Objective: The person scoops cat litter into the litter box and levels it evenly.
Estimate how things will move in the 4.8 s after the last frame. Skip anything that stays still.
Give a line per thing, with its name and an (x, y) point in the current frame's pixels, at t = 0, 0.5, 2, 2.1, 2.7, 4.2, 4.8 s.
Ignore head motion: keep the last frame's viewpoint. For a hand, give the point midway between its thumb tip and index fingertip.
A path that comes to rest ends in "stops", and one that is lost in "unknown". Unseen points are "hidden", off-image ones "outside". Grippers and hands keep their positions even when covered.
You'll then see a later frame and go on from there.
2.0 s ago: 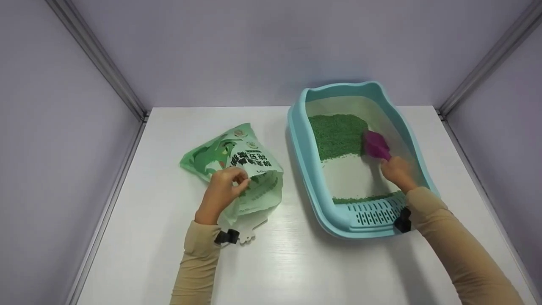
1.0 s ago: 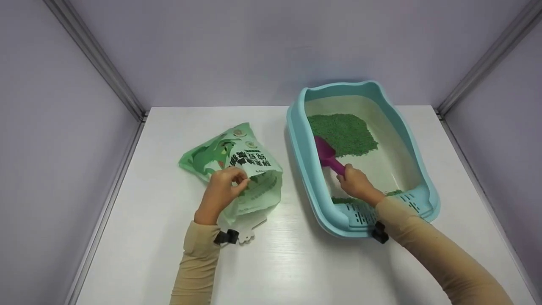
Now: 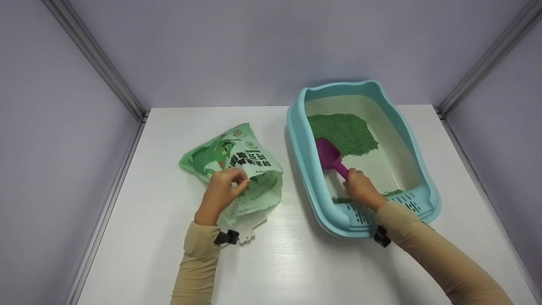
magenta plastic scoop: (330, 157) (341, 152) (349, 155) (349, 155) (337, 170) (294, 237) (294, 237)
right hand: (347, 179) (355, 176) (368, 183) (369, 183) (363, 199) (328, 253) (328, 255)

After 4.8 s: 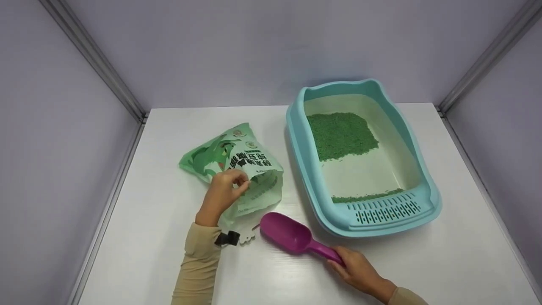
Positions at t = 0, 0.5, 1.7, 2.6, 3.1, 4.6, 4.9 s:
magenta plastic scoop: (295, 237) (279, 247) (263, 246) stops
left hand: (249, 181) (248, 181) (249, 184) (230, 204) (227, 208) (213, 213) (210, 213)
right hand: (328, 254) (315, 252) (293, 235) (282, 202) (284, 175) (283, 180) (286, 179)

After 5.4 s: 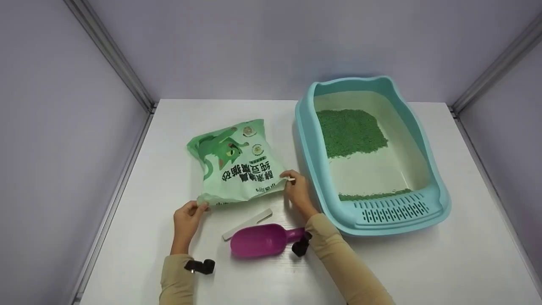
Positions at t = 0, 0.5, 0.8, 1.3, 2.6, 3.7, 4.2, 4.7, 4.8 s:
white bag sealing clip: (248, 225) (248, 225) (248, 225) (248, 225) (246, 224) (262, 204) (262, 201) (264, 198) (262, 195)
left hand: (209, 202) (202, 200) (201, 198) stops
right hand: (286, 178) (286, 172) (287, 171) (287, 169) (263, 217) (271, 207) (268, 207) (270, 195) (270, 194)

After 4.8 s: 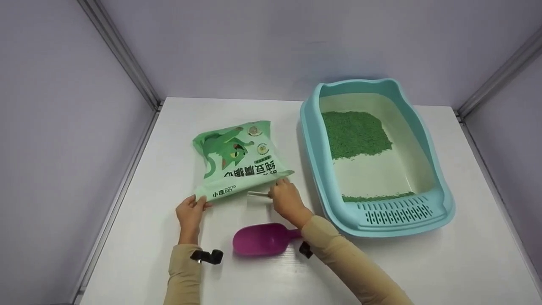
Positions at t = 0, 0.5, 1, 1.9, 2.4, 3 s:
white bag sealing clip: (267, 195) (262, 193) (258, 198) (253, 192) (250, 189) (244, 188)
right hand: (274, 194) (270, 195) (264, 202) (255, 198) (253, 194) (248, 192)

